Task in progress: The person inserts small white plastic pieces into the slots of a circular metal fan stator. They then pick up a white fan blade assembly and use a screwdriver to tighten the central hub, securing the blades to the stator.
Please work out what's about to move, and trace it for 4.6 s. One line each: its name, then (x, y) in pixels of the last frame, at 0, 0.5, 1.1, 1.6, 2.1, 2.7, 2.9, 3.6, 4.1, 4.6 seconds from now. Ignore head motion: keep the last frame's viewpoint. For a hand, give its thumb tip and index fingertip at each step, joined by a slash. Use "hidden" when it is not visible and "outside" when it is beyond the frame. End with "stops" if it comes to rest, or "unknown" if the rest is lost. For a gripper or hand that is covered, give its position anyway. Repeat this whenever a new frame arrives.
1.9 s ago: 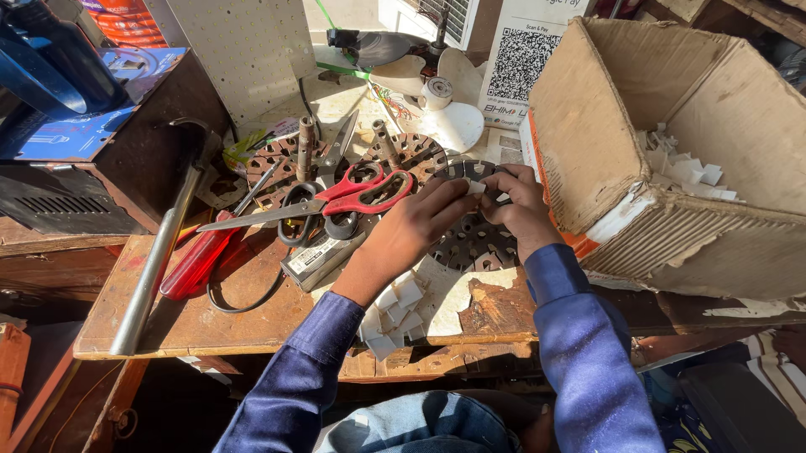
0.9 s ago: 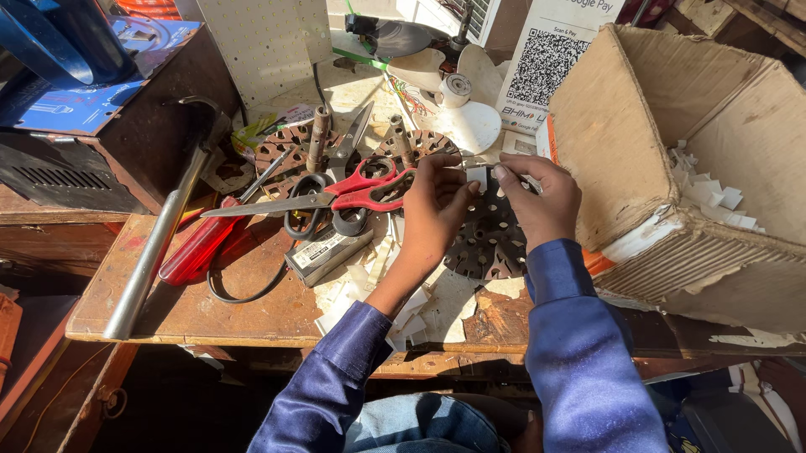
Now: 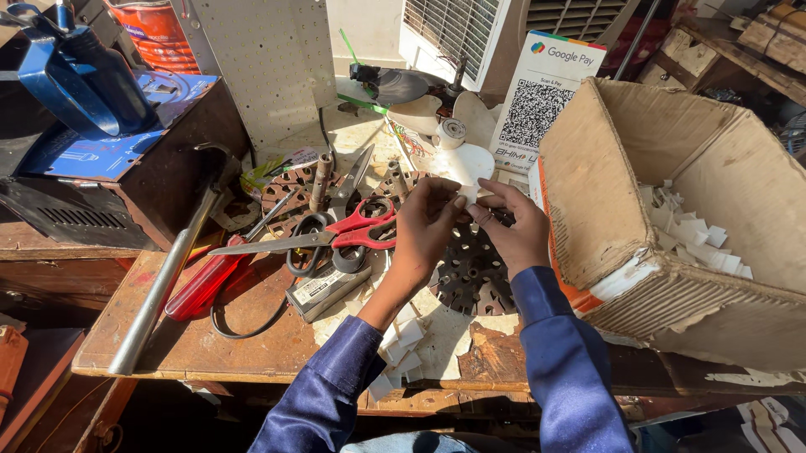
small white plastic piece: (469, 194) (469, 200) (487, 208) (491, 212) (489, 214) (493, 214) (494, 214) (498, 215) stops
left hand: (462, 198)/(458, 188) (462, 205)/(462, 197) (478, 213)/(478, 206) (481, 216)/(480, 213) (482, 219)/(483, 203) (467, 239)/(490, 213) (465, 240)/(487, 209) (470, 237)/(492, 212) (475, 251)/(498, 219) (494, 231)/(496, 220)
right hand: (472, 211)/(481, 185) (479, 208)/(475, 198) (496, 219)/(493, 206) (501, 220)/(497, 207) (497, 226)/(498, 211) (499, 223)/(498, 211) (499, 226)/(498, 212) (508, 228)/(506, 214) (514, 231)/(510, 217) (513, 224)/(509, 214)

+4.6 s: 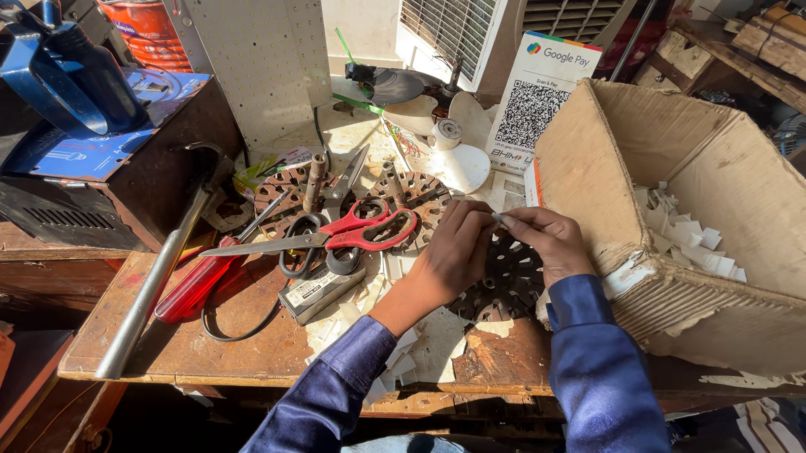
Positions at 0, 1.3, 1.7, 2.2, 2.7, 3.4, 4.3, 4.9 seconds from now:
small white plastic piece: (499, 219) (486, 217) (485, 221) (481, 221) (453, 255) hidden hidden (483, 232)
left hand: (489, 233)/(492, 221) (484, 220)/(479, 216) (482, 226)/(475, 220) (482, 228)/(474, 222) (467, 240)/(462, 235) (476, 236)/(468, 235) (463, 233)/(450, 197) (475, 223)/(468, 205)
right hand: (509, 225)/(505, 215) (493, 217)/(492, 214) (486, 226)/(487, 220) (479, 229)/(481, 219) (505, 225)/(531, 159) (489, 224)/(485, 210) (495, 225)/(488, 212) (501, 225)/(496, 212)

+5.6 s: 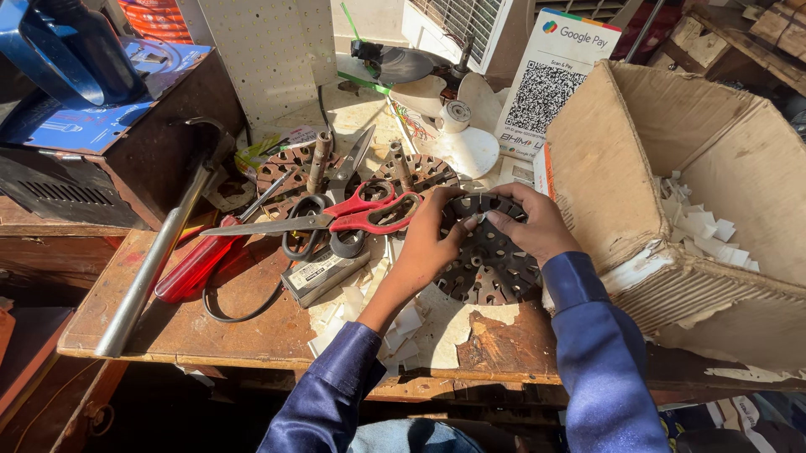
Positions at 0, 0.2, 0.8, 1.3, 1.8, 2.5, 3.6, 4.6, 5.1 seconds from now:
dark round slotted metal stator: (487, 250) (486, 250) (492, 250) (493, 250) (492, 249) (486, 249) (493, 250) (505, 249) (510, 251)
left hand: (470, 224)/(459, 194) (471, 224)/(459, 195) (483, 223)/(471, 195) (489, 217)/(463, 199) (483, 217)/(461, 195) (469, 218)/(460, 194) (482, 222)/(469, 194) (506, 220)/(486, 188) (502, 219)/(486, 192)
right hand: (489, 218)/(489, 197) (487, 219)/(487, 194) (499, 223)/(500, 196) (495, 223)/(494, 195) (491, 224)/(490, 197) (492, 221)/(491, 196) (495, 215)/(497, 197) (514, 216)/(507, 195) (510, 221)/(506, 201)

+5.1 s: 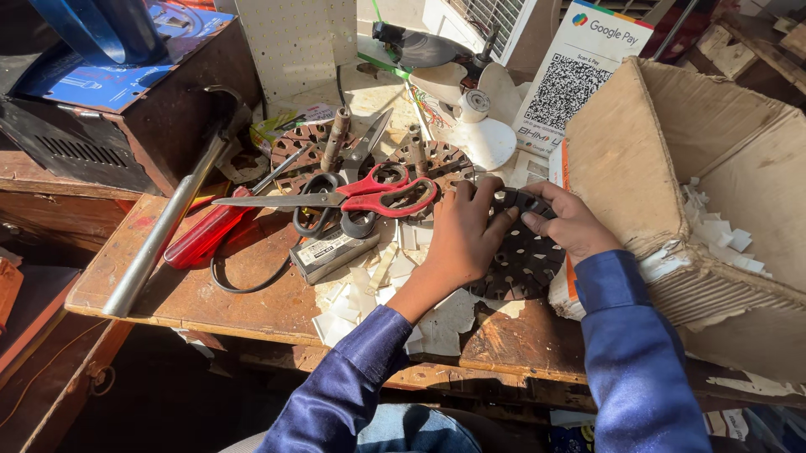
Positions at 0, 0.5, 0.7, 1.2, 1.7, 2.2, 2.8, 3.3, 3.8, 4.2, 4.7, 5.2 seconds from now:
dark round slotted metal stator: (518, 247) (513, 246) (506, 246) (504, 245) (499, 245) (497, 245) (488, 244) (488, 246) (490, 245) (489, 244) (489, 243) (496, 243)
left hand: (512, 214)/(498, 186) (507, 215)/(495, 185) (498, 220)/(487, 180) (488, 220)/(484, 181) (483, 216)/(478, 184) (485, 216)/(478, 185) (486, 199)/(479, 186) (490, 203)/(497, 175) (492, 205)/(486, 160) (484, 200)/(465, 154) (483, 201)/(460, 148) (395, 237)/(388, 195)
right hand: (519, 218)/(516, 198) (514, 220)/(511, 199) (514, 220)/(506, 193) (502, 216)/(505, 194) (499, 213)/(502, 192) (498, 215)/(504, 192) (496, 216)/(501, 196) (498, 218)/(505, 196) (499, 217)/(507, 195) (494, 215)/(502, 192) (498, 216)/(504, 188) (509, 218)/(517, 193)

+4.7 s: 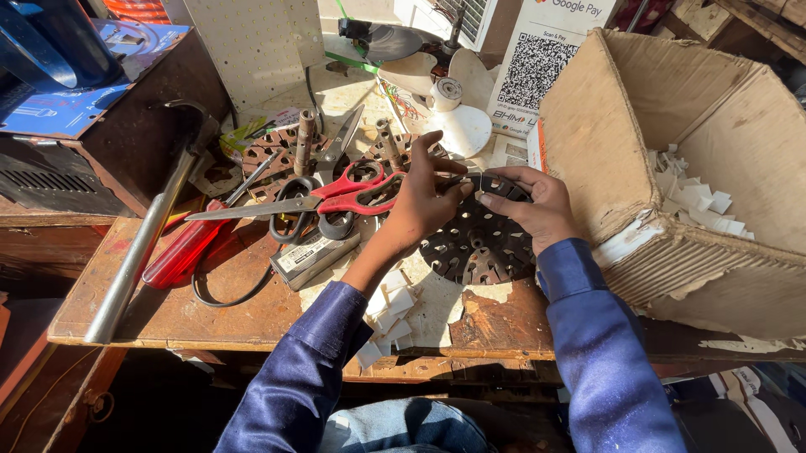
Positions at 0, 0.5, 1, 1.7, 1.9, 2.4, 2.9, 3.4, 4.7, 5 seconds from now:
red-handled scissors: (314, 203) (314, 203) (314, 202) (311, 192) (305, 186) (310, 177) stops
small grey box with white label: (315, 257) (315, 257) (283, 260) (288, 240) (289, 235) (291, 226) (299, 225) stops
black-handled scissors: (317, 187) (317, 187) (318, 185) (311, 176) (312, 167) (319, 163) stops
pile of white plastic pieces: (387, 307) (387, 307) (387, 307) (387, 307) (387, 307) (387, 307) (387, 307) (361, 297) (368, 285) (367, 284)
left hand: (468, 189)/(440, 137) (384, 234)/(372, 192) (329, 268)/(359, 232) (329, 254)/(354, 222) (326, 240)/(352, 216) (348, 261)/(378, 236) (332, 264)/(350, 240) (331, 300)/(314, 240) (349, 270)/(363, 239) (348, 264)/(350, 235)

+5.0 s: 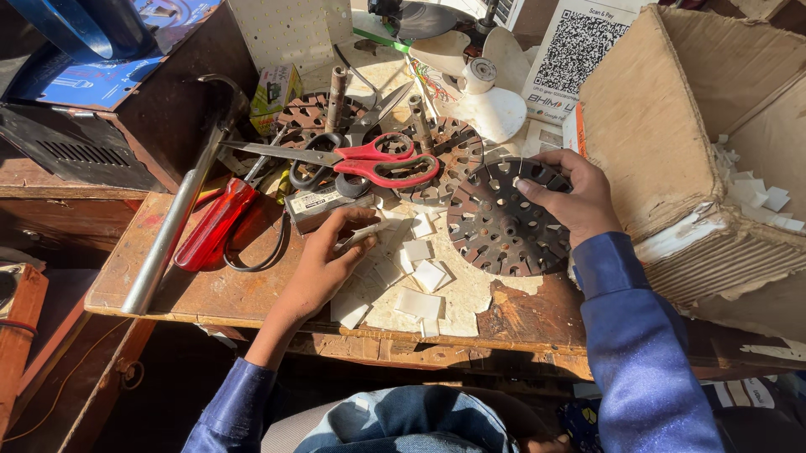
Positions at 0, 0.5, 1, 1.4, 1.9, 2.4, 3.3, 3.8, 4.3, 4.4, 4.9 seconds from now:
pile of white plastic pieces: (390, 269) (390, 265) (390, 264) (389, 263) (389, 262) (389, 263) (393, 263) (384, 261) (385, 262) (385, 261) (395, 253)
left hand: (370, 248)/(373, 219) (356, 224)/(347, 208) (354, 229)/(348, 200) (359, 230)/(329, 187) (370, 275)/(398, 245) (383, 276)/(408, 254) (366, 262)/(388, 217) (285, 268)/(284, 238) (406, 319)/(339, 256) (410, 319)/(340, 255) (453, 281)/(385, 216)

